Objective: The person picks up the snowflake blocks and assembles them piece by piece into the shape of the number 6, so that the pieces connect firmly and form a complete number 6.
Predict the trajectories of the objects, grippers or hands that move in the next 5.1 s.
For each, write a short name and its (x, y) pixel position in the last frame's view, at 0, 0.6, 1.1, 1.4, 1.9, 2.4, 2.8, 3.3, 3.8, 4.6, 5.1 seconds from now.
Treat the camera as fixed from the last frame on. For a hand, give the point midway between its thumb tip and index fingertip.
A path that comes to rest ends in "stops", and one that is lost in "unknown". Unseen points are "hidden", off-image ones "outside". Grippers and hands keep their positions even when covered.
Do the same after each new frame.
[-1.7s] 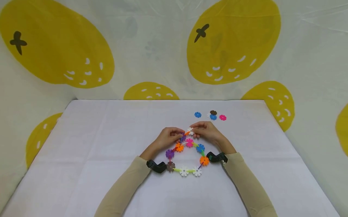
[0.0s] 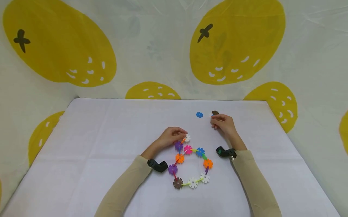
blue snowflake block: (215, 117) (215, 116) (215, 116) (213, 119) (210, 123) (204, 127) (197, 135) (194, 138) (192, 139) (190, 138) (188, 137)
right hand: (215, 119) (220, 117) (220, 116) (218, 119) (216, 120) (208, 125) (203, 134) (200, 138) (199, 140) (197, 140) (195, 139)

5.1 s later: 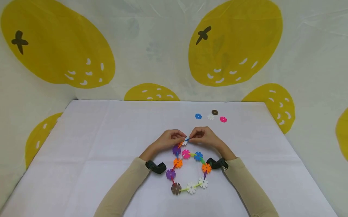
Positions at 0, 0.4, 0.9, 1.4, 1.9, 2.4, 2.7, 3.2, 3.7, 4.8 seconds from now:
pink snowflake block: (223, 119) (223, 119) (223, 119) (223, 120) (223, 119) (223, 119) (222, 121) (216, 125) (205, 129) (193, 136)
right hand: (194, 140) (198, 137) (209, 124) (225, 119) (228, 118) (228, 118) (228, 119) (221, 122) (210, 126) (198, 134)

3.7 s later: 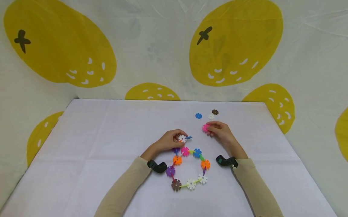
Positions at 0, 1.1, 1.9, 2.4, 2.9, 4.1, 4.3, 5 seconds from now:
blue snowflake block: (189, 138) (188, 137) (188, 138) (187, 138) (187, 136) (183, 141) stops
pink snowflake block: (206, 128) (194, 136) (194, 137) (192, 137) (192, 135) (187, 139) stops
left hand: (189, 142) (188, 140) (188, 141) (189, 141) (188, 135) (188, 139) stops
right hand: (210, 126) (198, 134) (198, 135) (197, 135) (197, 133) (194, 136) (196, 133) (212, 119)

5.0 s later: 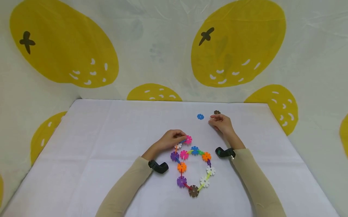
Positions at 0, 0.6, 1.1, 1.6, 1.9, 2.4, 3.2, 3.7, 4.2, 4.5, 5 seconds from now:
white snowflake block: (213, 118) (213, 118) (211, 121) (207, 127) (203, 131) (196, 136) (194, 136) stops
right hand: (214, 119) (216, 118) (215, 121) (212, 125) (208, 129) (201, 135) (199, 137) stops

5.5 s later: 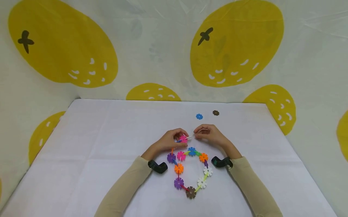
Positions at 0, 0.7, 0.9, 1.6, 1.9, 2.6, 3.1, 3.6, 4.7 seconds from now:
blue snowflake block: (199, 116) (199, 116) (199, 116) (201, 118) (201, 121) (200, 130) (196, 136) (195, 137) (194, 139)
right hand: (199, 135) (204, 118) (204, 116) (206, 119) (207, 120) (205, 127) (201, 133) (200, 134) (198, 137)

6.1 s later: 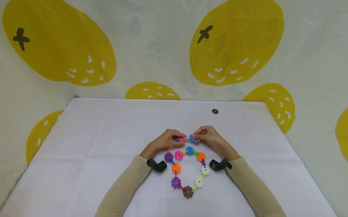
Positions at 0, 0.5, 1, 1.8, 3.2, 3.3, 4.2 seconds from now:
brown snowflake block: (215, 111) (215, 111) (215, 111) (215, 111) (213, 114) (213, 114) (207, 126)
right hand: (196, 136) (196, 137) (199, 133) (214, 120) (219, 114) (219, 114) (212, 125)

